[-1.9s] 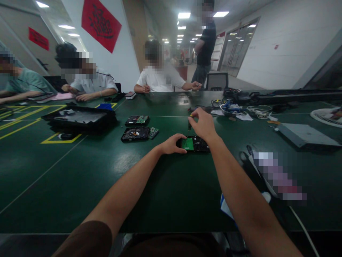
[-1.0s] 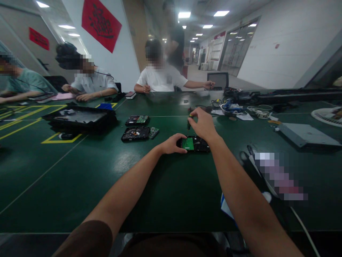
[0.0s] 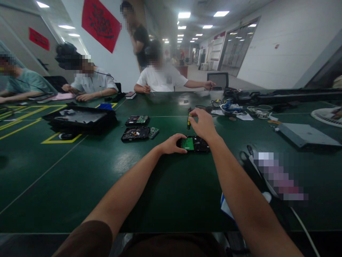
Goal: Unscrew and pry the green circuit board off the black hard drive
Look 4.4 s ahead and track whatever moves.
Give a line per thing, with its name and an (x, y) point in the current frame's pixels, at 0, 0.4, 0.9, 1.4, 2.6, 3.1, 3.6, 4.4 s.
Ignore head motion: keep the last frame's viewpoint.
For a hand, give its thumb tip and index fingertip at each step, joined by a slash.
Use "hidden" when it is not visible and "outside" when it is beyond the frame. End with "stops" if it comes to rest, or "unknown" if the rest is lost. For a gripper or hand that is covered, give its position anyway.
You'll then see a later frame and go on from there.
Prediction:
yellow and black screwdriver: (189, 123) (188, 123) (190, 123) (190, 123) (189, 123) (189, 123) (189, 121) (200, 119)
right hand: (191, 117)/(190, 116) (190, 117)/(190, 116) (191, 117)/(191, 116) (192, 116)/(192, 116) (192, 116)/(191, 116) (190, 116)/(192, 117) (187, 120)/(189, 117) (198, 114)/(197, 115)

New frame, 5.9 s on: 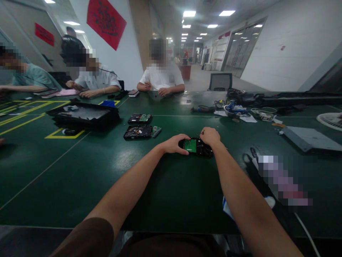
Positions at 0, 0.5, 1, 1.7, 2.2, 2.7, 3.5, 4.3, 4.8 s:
yellow and black screwdriver: (203, 133) (204, 133) (204, 133) (200, 131) (189, 135) (189, 136) (190, 136) (201, 135) (201, 137)
right hand: (202, 135)/(202, 133) (201, 134)/(202, 134) (202, 135)/(203, 134) (197, 133)/(199, 133) (187, 138)/(188, 138) (187, 139)/(188, 138) (188, 139)/(188, 139) (194, 141)/(197, 139) (195, 144)/(198, 139)

